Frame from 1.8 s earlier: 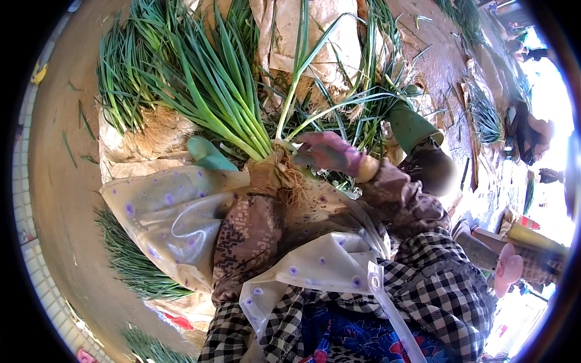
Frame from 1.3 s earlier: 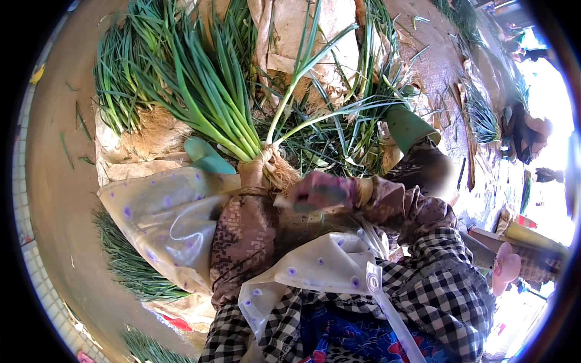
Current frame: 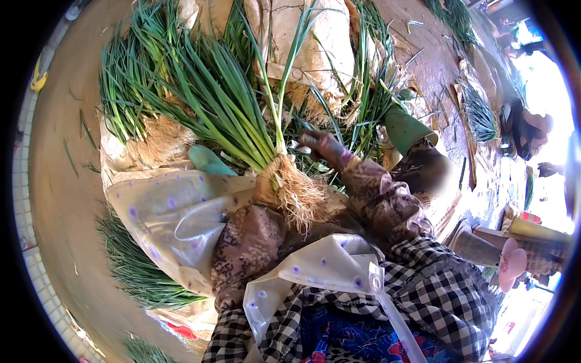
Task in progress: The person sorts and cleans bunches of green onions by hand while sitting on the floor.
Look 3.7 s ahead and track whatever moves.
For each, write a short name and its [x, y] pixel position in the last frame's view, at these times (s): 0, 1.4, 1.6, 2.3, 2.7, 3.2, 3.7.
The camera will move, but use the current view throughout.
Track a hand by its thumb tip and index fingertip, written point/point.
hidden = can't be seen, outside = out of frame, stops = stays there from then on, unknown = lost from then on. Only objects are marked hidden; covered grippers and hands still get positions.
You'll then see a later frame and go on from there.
bunch of green onions: [234, 115] [249, 109] [247, 105] [237, 117] [241, 114] [246, 108] [246, 117]
single green onion: hidden [367, 69] [368, 82] [283, 100] [279, 93] [284, 94] hidden
single green onion: hidden hidden hidden hidden hidden [370, 95] [304, 94]
right hand: [308, 141]/[303, 136] [359, 96]/[359, 95] [354, 114]/[354, 117] [298, 155]/[297, 151] [277, 133]/[281, 124] [352, 122]/[361, 114] [296, 122]/[297, 121]

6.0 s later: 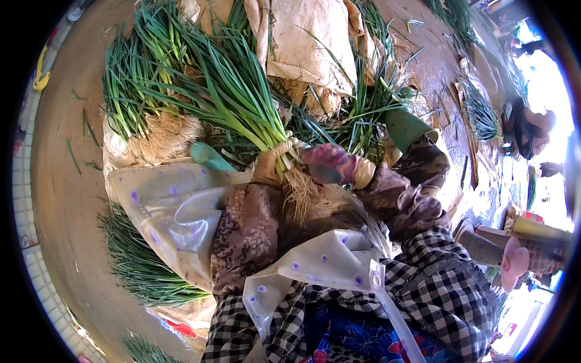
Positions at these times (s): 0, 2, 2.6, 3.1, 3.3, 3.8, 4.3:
bunch of green onions: [241, 104] [255, 87] [272, 67] [310, 102] [316, 100] [311, 102] [311, 103]
left hand: [282, 142]/[286, 135] [312, 104]/[323, 100] [319, 127]/[310, 119] [271, 154]/[265, 143] [278, 160]/[266, 150] [275, 165]/[267, 144] [272, 170]/[266, 147]
right hand: [330, 146]/[320, 138] [342, 110]/[343, 94] [339, 124]/[339, 114] [302, 144]/[302, 145] [343, 101]/[335, 106] [328, 61]/[330, 65] [410, 68]/[418, 68]

